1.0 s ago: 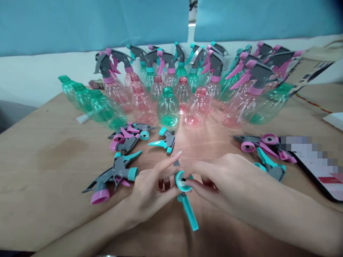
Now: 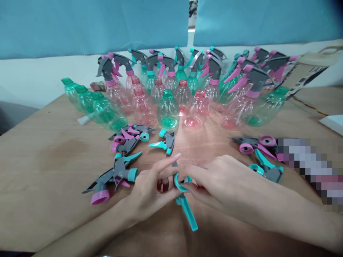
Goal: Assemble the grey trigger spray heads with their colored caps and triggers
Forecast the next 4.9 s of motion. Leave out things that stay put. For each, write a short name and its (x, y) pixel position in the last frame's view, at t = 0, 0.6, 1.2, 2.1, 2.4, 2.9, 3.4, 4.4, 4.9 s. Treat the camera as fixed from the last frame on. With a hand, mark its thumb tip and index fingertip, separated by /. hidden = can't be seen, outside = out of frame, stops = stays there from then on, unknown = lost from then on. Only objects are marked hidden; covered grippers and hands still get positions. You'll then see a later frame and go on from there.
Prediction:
grey spray head with teal cap and trigger: (182, 191) (189, 197) (291, 184) (287, 174) (279, 173) stops
grey spray head with teal cap and trigger: (167, 141) (167, 141) (167, 141) (167, 141) (167, 141) (167, 141) (167, 141) (171, 143) (185, 189)
left hand: (182, 186)/(179, 157) (189, 198)/(179, 160) (260, 195)/(262, 165) (265, 179)/(266, 171) (270, 185)/(265, 178) (256, 161)/(255, 144) (258, 166)/(257, 147) (169, 180)/(173, 180) (175, 179)/(177, 163)
right hand: (194, 186)/(192, 186) (187, 202)/(193, 181) (297, 184)/(307, 179) (274, 167)/(275, 135) (267, 169)/(257, 144) (261, 168)/(258, 140) (258, 169)/(255, 141) (164, 140)/(166, 134) (185, 196)/(181, 181)

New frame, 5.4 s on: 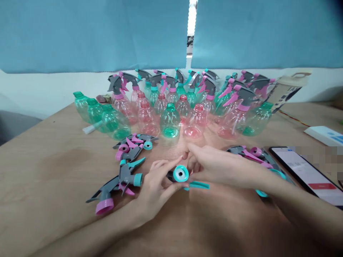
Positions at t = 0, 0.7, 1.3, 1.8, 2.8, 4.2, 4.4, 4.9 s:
grey spray head with teal cap and trigger: (181, 177) (169, 173) (169, 170) (169, 171) (171, 175) (173, 179) (173, 180) (176, 183)
left hand: (186, 184)/(183, 160) (175, 173)/(172, 167) (171, 172)/(170, 167) (172, 172)/(171, 165) (180, 181)/(175, 171) (182, 182)/(178, 174) (184, 185)/(179, 176) (182, 188)/(179, 182)
right hand: (188, 179)/(186, 168) (190, 217)/(176, 193) (178, 174)/(175, 183) (176, 193)/(176, 178) (179, 186)/(180, 184) (187, 176)/(193, 180) (186, 180)/(192, 182) (184, 184)/(185, 190)

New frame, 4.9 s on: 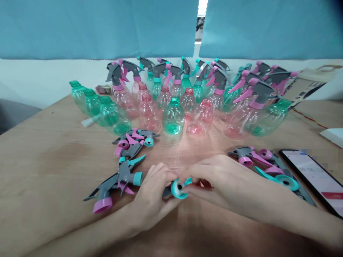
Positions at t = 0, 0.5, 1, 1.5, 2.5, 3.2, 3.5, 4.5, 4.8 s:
grey spray head with teal cap and trigger: (177, 188) (175, 187) (176, 191) (175, 190) (179, 192) (236, 168) (280, 161) (269, 171) (269, 171)
left hand: (183, 191)/(181, 186) (182, 188)/(181, 178) (182, 193)/(180, 187) (182, 191)/(178, 191) (187, 195)/(185, 188) (250, 180)/(251, 165) (285, 168)/(290, 160) (122, 184)/(128, 171) (114, 195)/(121, 180)
right hand: (187, 191)/(187, 196) (191, 188)/(191, 193) (185, 193)/(184, 198) (190, 191)/(189, 195) (191, 194)/(197, 198) outside/(278, 229) outside (169, 195)/(161, 188) (132, 201)/(134, 175)

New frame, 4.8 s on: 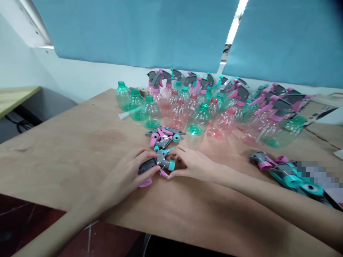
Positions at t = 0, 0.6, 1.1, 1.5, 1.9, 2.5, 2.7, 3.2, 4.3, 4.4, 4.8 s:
grey spray head with teal cap and trigger: (162, 161) (201, 170) (189, 158) (181, 147) stops
grey spray head with pink cap and trigger: (146, 177) (146, 177) (167, 176) (186, 175) (209, 174) (203, 159) (201, 157) (203, 160) (210, 169) stops
left hand: (157, 169)/(160, 159) (199, 186)/(201, 164) unknown
right hand: (169, 177)/(168, 159) (204, 177)/(203, 169) (193, 169)/(188, 163) (191, 176)/(185, 160) (233, 183)/(235, 191) (218, 178)/(222, 182) (216, 170)/(213, 172) (210, 165)/(206, 161) (225, 174)/(224, 177) (227, 167)/(226, 168) (221, 172)/(220, 174)

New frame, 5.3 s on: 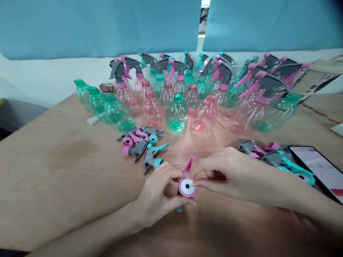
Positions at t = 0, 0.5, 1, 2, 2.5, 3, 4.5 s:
left hand: (196, 206)/(187, 181) (197, 205)/(188, 183) (195, 201)/(189, 181) (197, 202)/(190, 186) (197, 202)/(188, 185) (190, 190)/(186, 183) (187, 186)/(190, 175)
right hand: (199, 184)/(194, 190) (202, 184)/(196, 191) (198, 184)/(196, 189) (196, 192)/(200, 196) (195, 194)/(199, 197) (185, 190)/(189, 181) (187, 187)/(188, 176)

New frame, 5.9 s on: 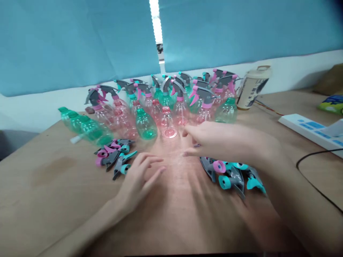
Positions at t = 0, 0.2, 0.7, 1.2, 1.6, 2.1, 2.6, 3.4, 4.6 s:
grey spray head with teal cap and trigger: (121, 164) (120, 168) (139, 168) (139, 170) (139, 171) (141, 171) (144, 172) (147, 172) (143, 172)
left hand: (160, 168)/(162, 161) (127, 173)/(130, 161) (139, 172)/(137, 165) (146, 173)/(139, 167) (144, 173)/(137, 169) (146, 174)/(140, 169) stops
right hand: (186, 155)/(190, 147) (169, 177)/(171, 161) (144, 172)/(139, 172) (142, 183)/(133, 168) (147, 186)/(137, 174) (140, 178)/(140, 178) (144, 179)/(144, 168) (146, 181)/(148, 174) (143, 176)/(144, 177)

